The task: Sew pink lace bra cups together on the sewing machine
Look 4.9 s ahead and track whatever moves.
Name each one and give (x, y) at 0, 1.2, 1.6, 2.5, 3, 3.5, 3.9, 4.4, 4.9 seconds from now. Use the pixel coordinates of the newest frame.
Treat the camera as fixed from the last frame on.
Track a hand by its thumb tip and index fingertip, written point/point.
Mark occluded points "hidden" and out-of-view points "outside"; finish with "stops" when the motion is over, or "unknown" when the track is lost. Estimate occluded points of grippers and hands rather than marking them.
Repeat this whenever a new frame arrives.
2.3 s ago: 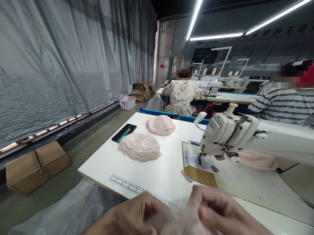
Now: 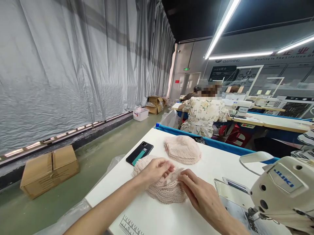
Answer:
pink lace bra cup piece: (169, 178) (177, 145) (188, 147) stops
left hand: (177, 167)/(173, 172) (174, 146)/(180, 149) (174, 187)/(167, 195) unknown
right hand: (184, 182)/(178, 185) (183, 149)/(180, 156) (185, 184)/(180, 192) unknown

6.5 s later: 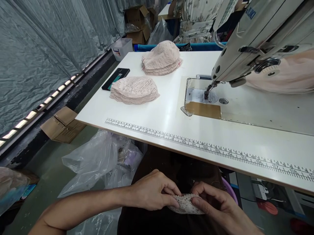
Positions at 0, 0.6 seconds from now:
left hand: (181, 207)/(184, 201) (191, 222)/(190, 200)
right hand: (190, 196)/(195, 205) (187, 198)/(192, 212)

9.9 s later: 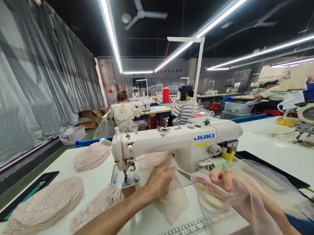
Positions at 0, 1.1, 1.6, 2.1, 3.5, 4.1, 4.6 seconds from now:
pink lace bra cup piece: (170, 193) (160, 189) stops
sheer pale mesh lining piece: (228, 202) outside outside (95, 218) (104, 194) stops
sheer pale mesh lining piece: hidden hidden hidden hidden (153, 163) (160, 167) (232, 183)
left hand: (170, 181)/(175, 173) outside outside (102, 184)/(103, 192) (157, 196)/(158, 198) (152, 168)/(156, 160) (176, 166)/(174, 160)
right hand: (239, 176)/(226, 192) outside outside (118, 213)/(120, 224) (160, 155)/(160, 153) (166, 156)/(164, 159) (230, 152)/(226, 157)

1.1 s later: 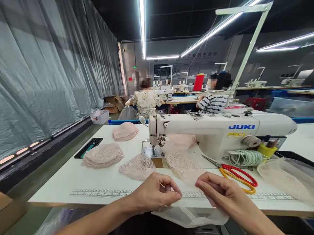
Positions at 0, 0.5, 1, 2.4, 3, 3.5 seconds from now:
sheer pale mesh lining piece: (190, 210) (178, 210) (140, 167) (141, 156) stops
sheer pale mesh lining piece: hidden hidden hidden (178, 144) (186, 147) (272, 162)
left hand: (182, 196)/(182, 199) (159, 197)/(167, 201) (142, 148)/(142, 153) (181, 169)/(181, 170) (177, 147)/(181, 142) (204, 147)/(202, 143)
right hand: (192, 178)/(198, 192) (185, 181)/(192, 196) (154, 168)/(157, 174) (185, 138)/(186, 137) (194, 138)/(191, 142) (279, 136)/(270, 141)

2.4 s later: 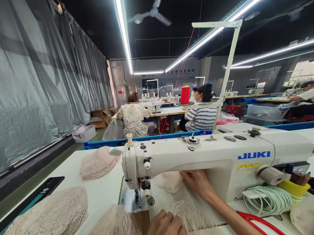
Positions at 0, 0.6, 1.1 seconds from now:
sheer pale mesh lining piece: (171, 181) (182, 188) outside
left hand: (179, 232)/(179, 233) (170, 188)/(174, 176) (210, 196)/(203, 184)
right hand: (180, 170)/(180, 167) (191, 176)/(188, 179) outside

